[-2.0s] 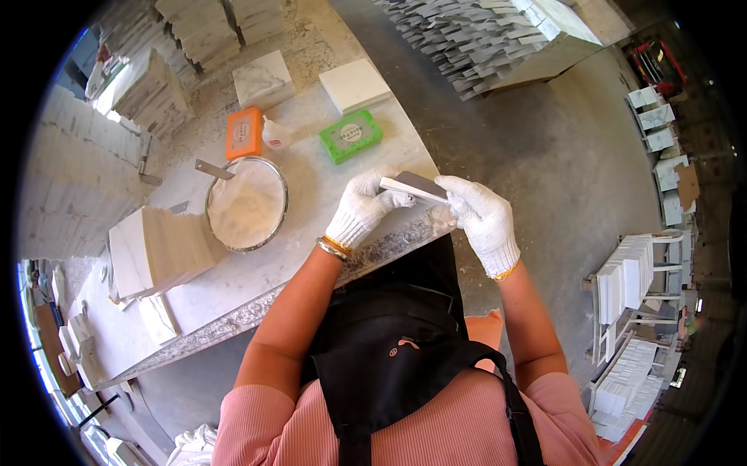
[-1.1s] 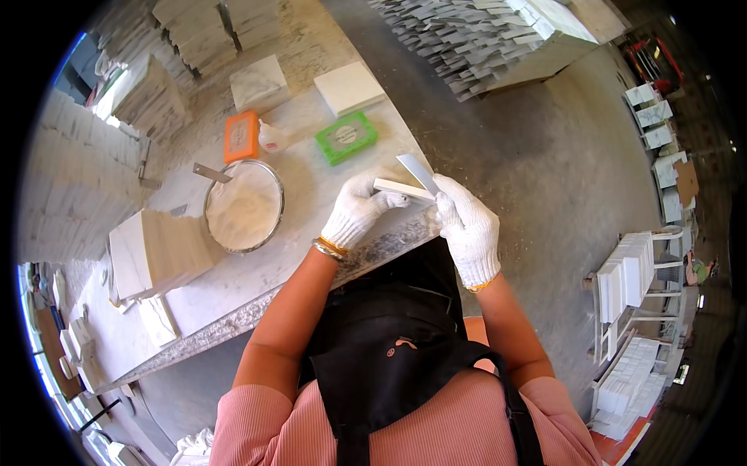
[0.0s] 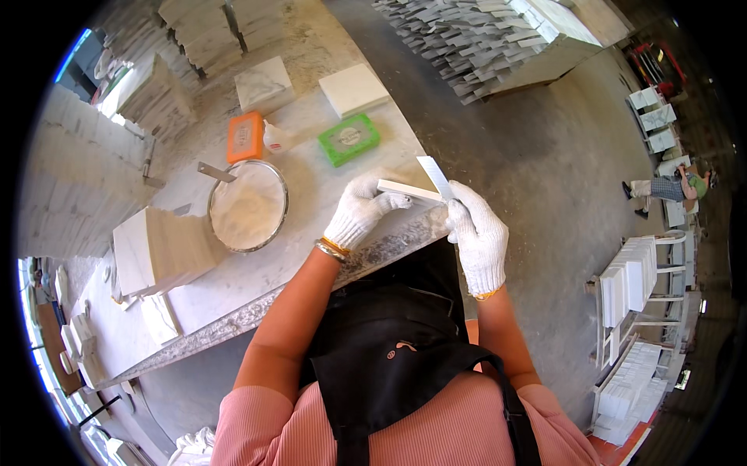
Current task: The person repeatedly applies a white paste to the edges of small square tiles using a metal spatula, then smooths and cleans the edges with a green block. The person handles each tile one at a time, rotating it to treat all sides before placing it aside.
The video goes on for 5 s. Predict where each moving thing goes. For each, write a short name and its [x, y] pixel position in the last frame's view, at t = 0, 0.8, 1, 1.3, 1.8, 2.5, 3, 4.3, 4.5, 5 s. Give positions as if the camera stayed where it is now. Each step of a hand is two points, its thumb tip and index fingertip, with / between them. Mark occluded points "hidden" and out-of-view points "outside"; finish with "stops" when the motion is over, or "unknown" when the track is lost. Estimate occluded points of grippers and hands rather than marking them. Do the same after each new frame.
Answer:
white square marble tile: [410, 191] [434, 195] [437, 194] [442, 188] [444, 183] [442, 187] [441, 185] [423, 182] [410, 181] [410, 181]
flat metal spatula blade: [435, 177] [480, 194] [456, 186] [436, 182] [420, 206] [435, 186] [432, 189] [460, 184] [474, 185] [501, 196]
left hand: [406, 199]/[407, 189] [437, 181]/[435, 147] [426, 194]/[425, 152] [428, 219]/[426, 163] [428, 215]/[427, 162] [429, 216]/[431, 163] [429, 215]/[429, 164] [416, 208]/[415, 180] [466, 216]/[458, 187] [507, 215]/[499, 203]
right hand: [451, 205]/[451, 185] [494, 210]/[489, 207] [476, 200]/[469, 191] [459, 194]/[451, 182] [440, 218]/[433, 203] [456, 199]/[451, 185] [451, 204]/[445, 192] [470, 212]/[467, 190] [482, 218]/[487, 189] [508, 233]/[520, 204]

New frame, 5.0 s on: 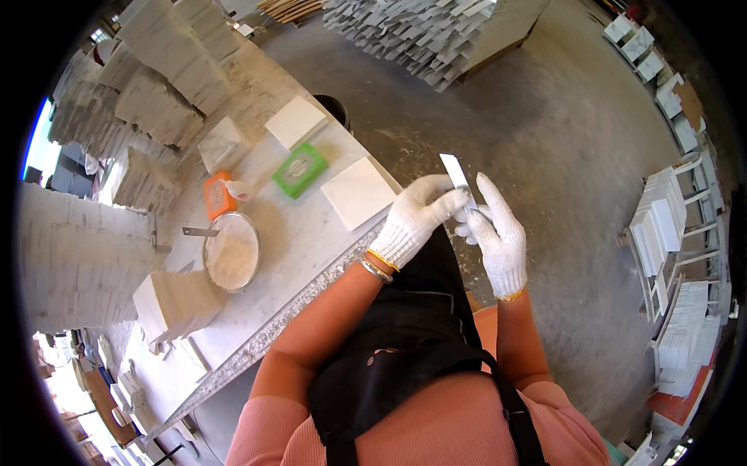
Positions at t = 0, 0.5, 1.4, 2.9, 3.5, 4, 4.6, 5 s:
white square marble tile: [358, 193] [358, 193] [358, 193] [336, 257] [312, 273] [311, 275] [304, 275] [304, 274]
flat metal spatula blade: [456, 177] [445, 215] [481, 190] [413, 204] [342, 235] [317, 233] [311, 230] [314, 227]
left hand: [465, 195]/[461, 184] [451, 207]/[447, 211] [446, 268]/[443, 219] [274, 239]/[339, 215] [256, 259]/[315, 233] [259, 267]/[307, 242] [246, 269]/[288, 252] [260, 274]/[285, 260]
right hand: [476, 214]/[483, 179] [465, 238]/[466, 203] [482, 216]/[475, 212] [403, 218]/[401, 211] [329, 259]/[332, 237] [312, 257]/[322, 256] stops

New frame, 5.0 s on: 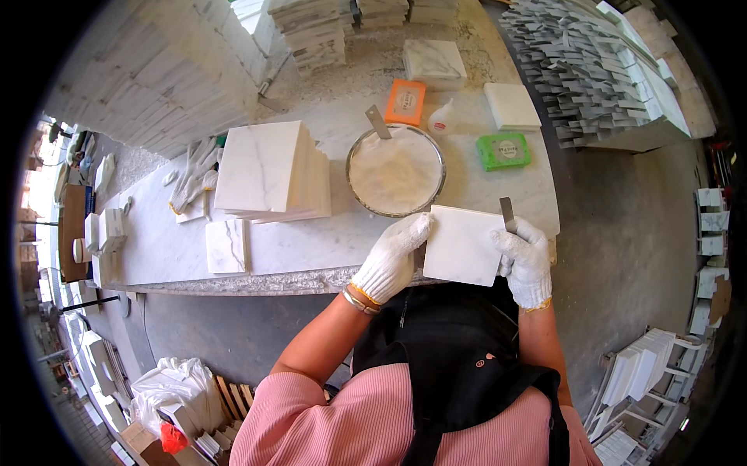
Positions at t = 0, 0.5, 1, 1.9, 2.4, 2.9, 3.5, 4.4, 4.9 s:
white square marble tile: [463, 245] [434, 242] [395, 227] [387, 220] stops
flat metal spatula blade: [508, 213] [475, 217] [454, 166] [417, 164] [420, 169] [420, 174] [426, 160] [420, 167] [417, 169]
left hand: [425, 216]/[443, 216] [407, 241]/[399, 200] [377, 229]/[385, 211] [368, 226]/[367, 209] stops
right hand: [493, 235]/[492, 235] [460, 236]/[461, 225] [472, 181]/[467, 184] [434, 164]/[432, 158] [446, 166]/[440, 161] [444, 176]/[439, 164] [446, 163]/[443, 156] [445, 167]/[439, 160] [440, 175]/[437, 161]

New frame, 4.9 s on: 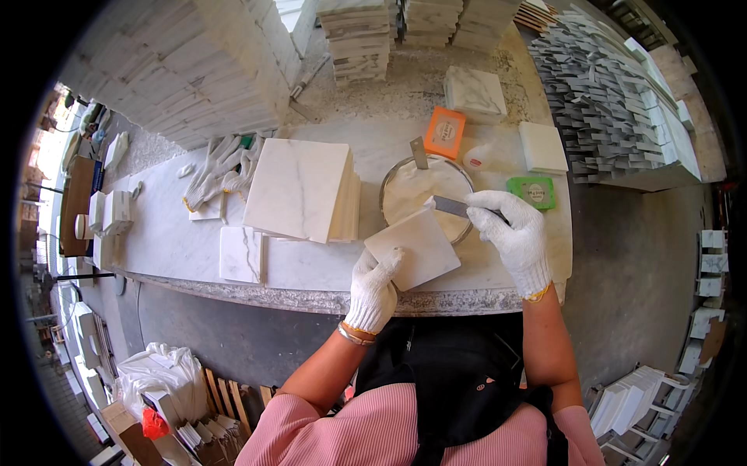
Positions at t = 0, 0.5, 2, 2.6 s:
small white glue bottle: [477, 156] [477, 156] [475, 216] [473, 218]
right hand: [473, 214]/[472, 200] [479, 205]/[479, 196] [476, 232]/[476, 203] [473, 231]/[475, 205]

